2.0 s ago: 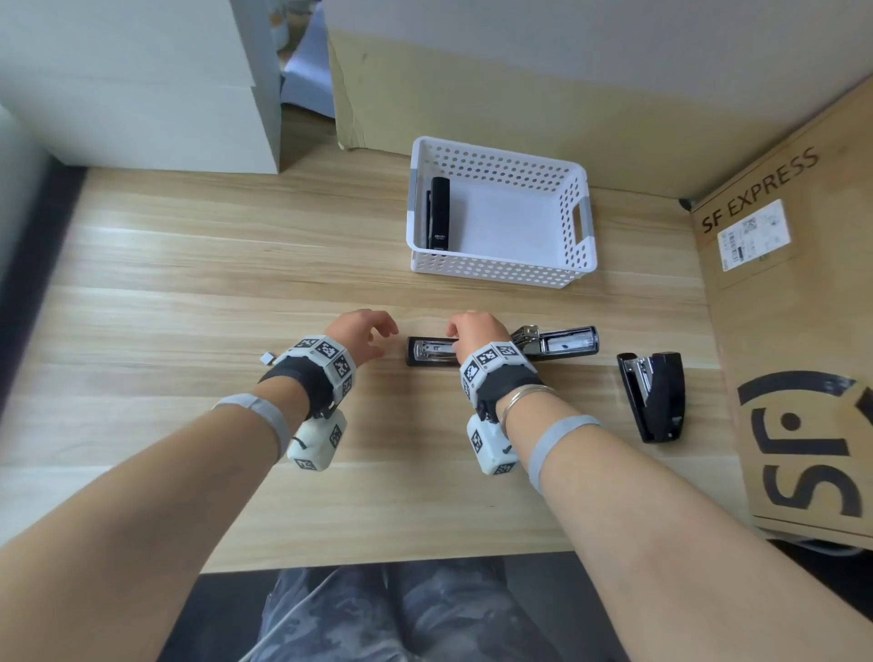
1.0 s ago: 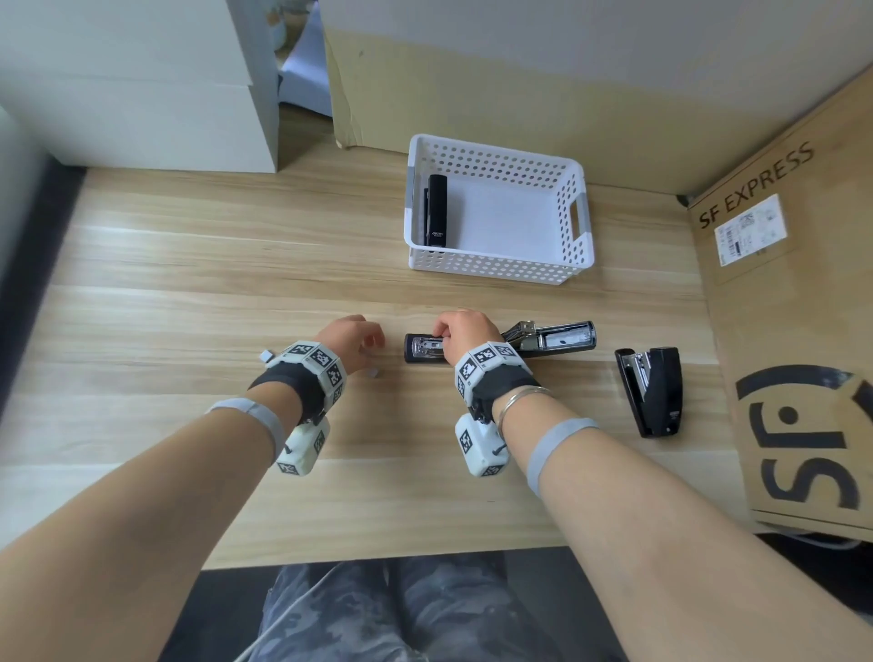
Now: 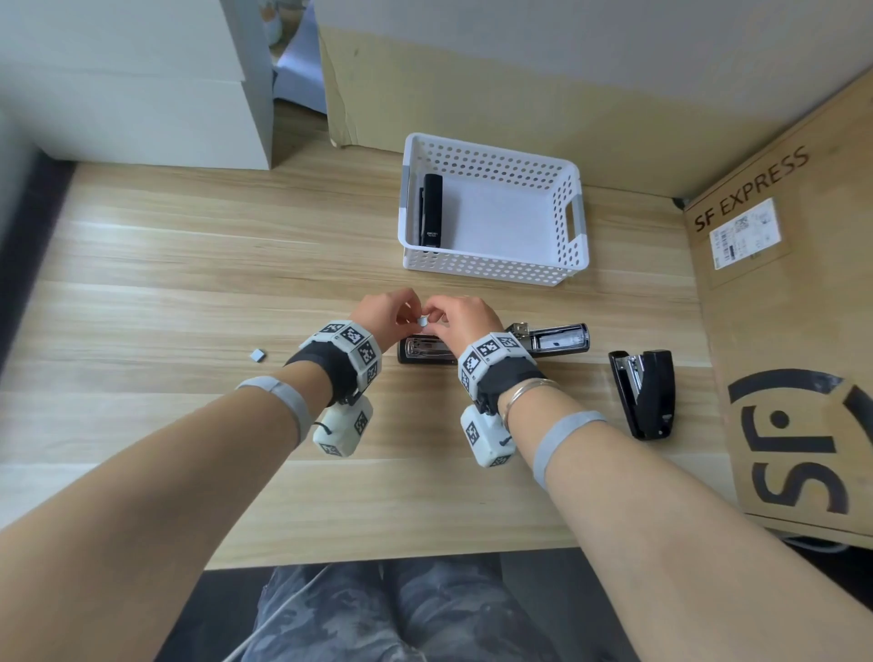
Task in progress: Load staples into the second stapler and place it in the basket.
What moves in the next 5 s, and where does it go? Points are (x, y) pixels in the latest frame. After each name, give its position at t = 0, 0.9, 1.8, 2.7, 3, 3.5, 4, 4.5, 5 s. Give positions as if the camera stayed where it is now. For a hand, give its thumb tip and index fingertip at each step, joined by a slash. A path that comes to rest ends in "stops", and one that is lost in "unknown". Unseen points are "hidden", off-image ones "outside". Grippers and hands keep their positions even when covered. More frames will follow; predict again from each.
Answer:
small staple strip: (423, 321) (422, 344) (423, 330) (424, 345) hidden hidden hidden hidden hidden
small staple strip: hidden hidden hidden hidden hidden (357, 353) (371, 342) (386, 331) (418, 316)
left hand: (418, 327)/(414, 314) (400, 347)/(409, 333) (419, 338)/(414, 332) (398, 344)/(410, 335) (388, 332)/(405, 331) (355, 348)/(355, 333) (356, 347)/(358, 340) (376, 329)/(387, 328) (415, 317)/(415, 312)
right hand: (427, 322)/(421, 314) (432, 333)/(425, 338) (427, 336)/(425, 331) (432, 346)/(428, 337) (428, 334)/(427, 336) (460, 337)/(439, 335) (452, 330)/(431, 331) (430, 332)/(425, 332) (419, 322)/(420, 314)

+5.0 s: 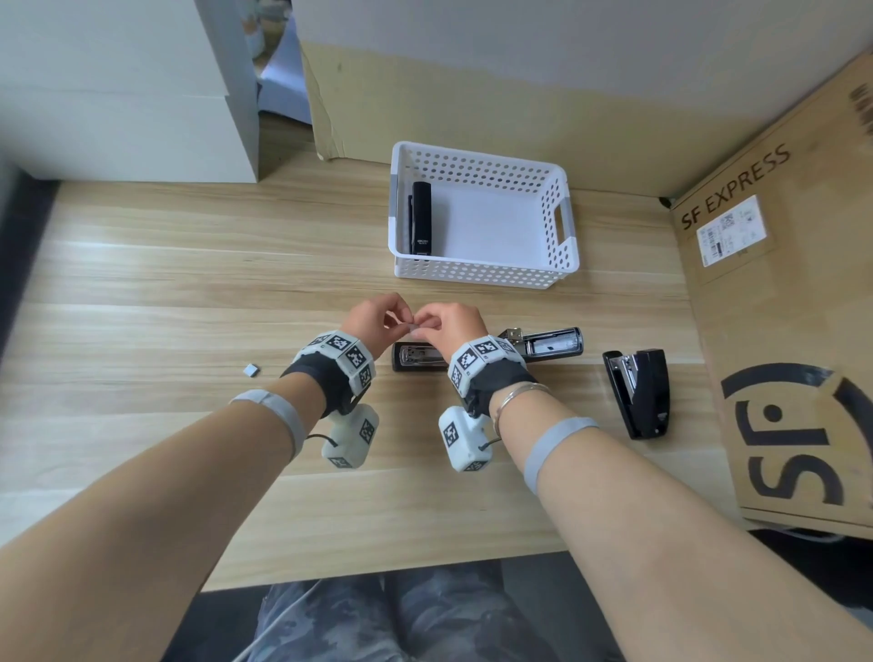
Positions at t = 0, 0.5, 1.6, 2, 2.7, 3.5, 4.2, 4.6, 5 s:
grey-topped stapler: (494, 349) (494, 349) (485, 353) (485, 353) (428, 351) (446, 305) (471, 194) (462, 207) (465, 217)
small staple strip: (411, 325) (416, 352) hidden hidden hidden hidden hidden hidden hidden
left hand: (408, 326)/(408, 322) (386, 347)/(399, 342) (400, 362)/(404, 337) (404, 371)/(403, 338) (406, 368)/(402, 339) (405, 312)/(417, 283) (401, 193)/(401, 182) (396, 191)/(398, 183) (421, 198)/(429, 194)
right hand: (412, 331)/(413, 323) (419, 348)/(418, 347) (521, 299)/(494, 294) (552, 354)/(535, 333) (419, 356)/(413, 333) (459, 332)/(459, 296) (456, 227)/(484, 207) (445, 234)/(474, 216) (502, 221)/(509, 215)

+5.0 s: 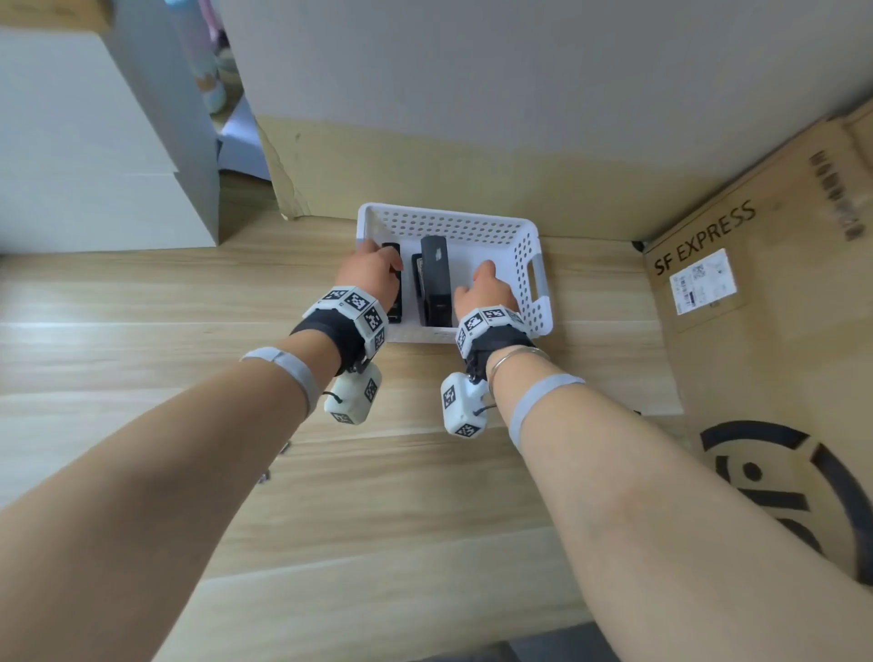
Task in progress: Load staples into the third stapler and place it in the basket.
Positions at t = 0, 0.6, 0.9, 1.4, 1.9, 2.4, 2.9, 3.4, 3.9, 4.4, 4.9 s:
glossy black stapler: (628, 434) (628, 434) (587, 416) (428, 407) (450, 406) (449, 407) (449, 408) stops
small staple strip: (280, 445) (280, 445) (280, 445) (280, 445) (280, 445) (280, 445) (280, 445) (303, 431) (327, 418) (351, 404) (372, 416)
left hand: (387, 268)/(396, 261) (449, 390)/(458, 385) (450, 408)/(458, 402) (400, 422)/(403, 395) (406, 430)/(404, 409) (410, 424)/(404, 408) (406, 420)/(403, 406) (325, 423)/(333, 410) (282, 439)/(290, 434) (360, 429)/(357, 382) (353, 420)/(359, 391)
right hand: (471, 287)/(479, 278) (584, 428)/(587, 400) (610, 422)/(617, 397) (439, 398)/(424, 387) (497, 403)/(482, 394) (498, 415)/(491, 403) (490, 415)/(492, 404) (481, 393)/(462, 384) (388, 399)/(360, 401) (355, 424)/(348, 411) (372, 413)/(371, 405)

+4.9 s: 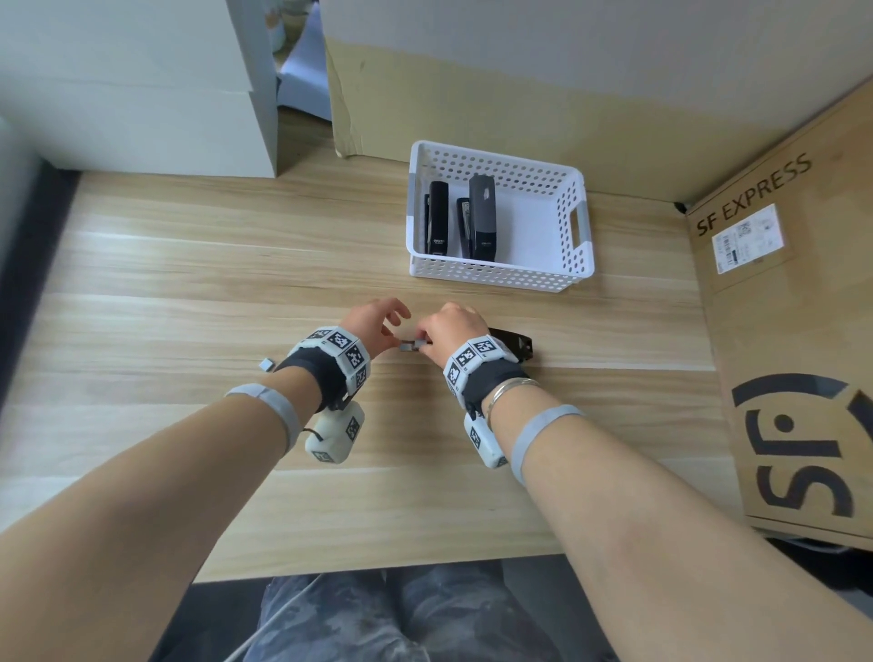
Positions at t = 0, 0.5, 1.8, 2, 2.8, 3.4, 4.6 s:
small staple strip: hidden hidden (358, 367) (363, 358) (386, 331) (416, 342) hidden
left hand: (400, 341)/(406, 316) (387, 344)/(395, 331) (351, 367)/(355, 359) (351, 354)/(363, 349) (389, 339)/(387, 330) (383, 347)/(386, 341) (391, 340)/(395, 307)
right hand: (418, 336)/(416, 331) (418, 332)/(419, 339) (427, 335)/(411, 343) (421, 335)/(403, 347) (389, 333)/(394, 327) (421, 336)/(413, 337) (394, 343)/(397, 333)

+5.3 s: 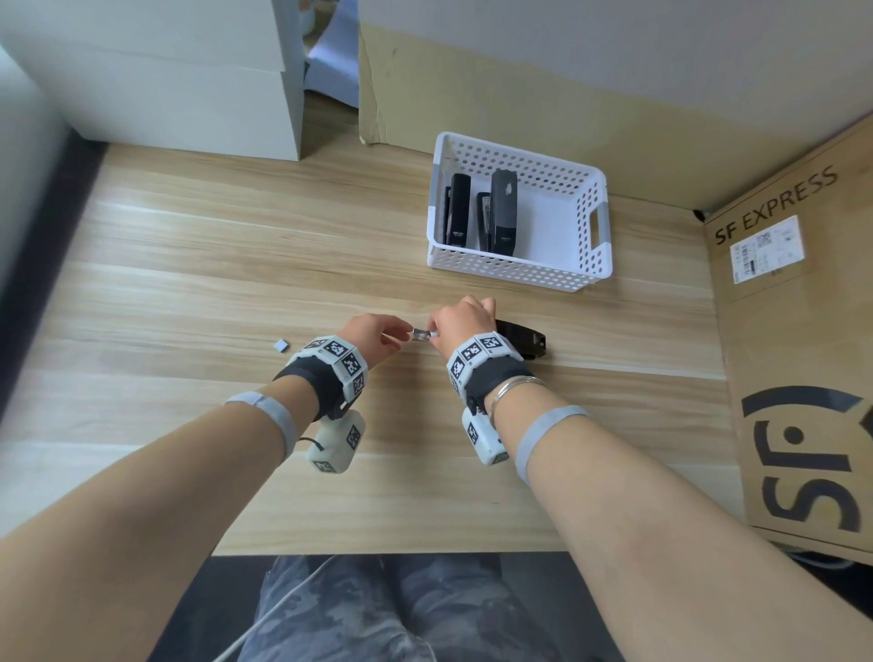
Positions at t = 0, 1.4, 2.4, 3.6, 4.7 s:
small staple strip: (281, 345) hidden (433, 329) hidden hidden
left hand: (389, 343)/(407, 329) (314, 341)/(328, 330) (417, 328)/(427, 285) (399, 338)/(410, 322) (453, 344)/(463, 329)
right hand: (433, 330)/(432, 334) (439, 321)/(427, 330) (434, 323)/(431, 317) (467, 310)/(460, 315) (521, 357)/(526, 348)

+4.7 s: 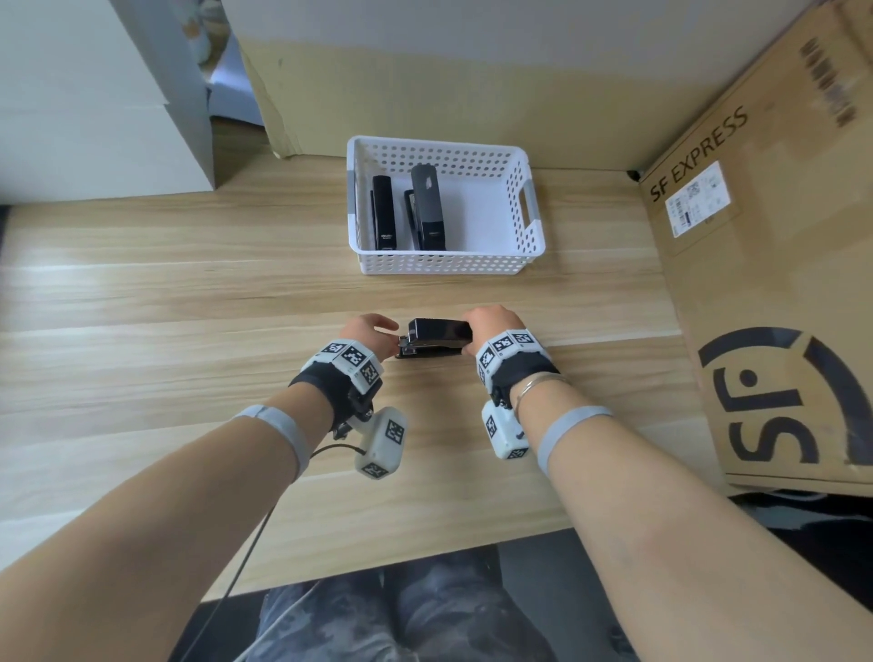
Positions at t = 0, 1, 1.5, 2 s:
glossy black stapler: (443, 337) (451, 271) (482, 185) (469, 206)
left hand: (396, 348)/(401, 332) (406, 252)/(408, 245) (355, 190)/(361, 176) (347, 191)/(358, 181)
right hand: (468, 349)/(473, 338) (450, 280)/(463, 265) (476, 188)/(497, 190) (460, 209)/(484, 205)

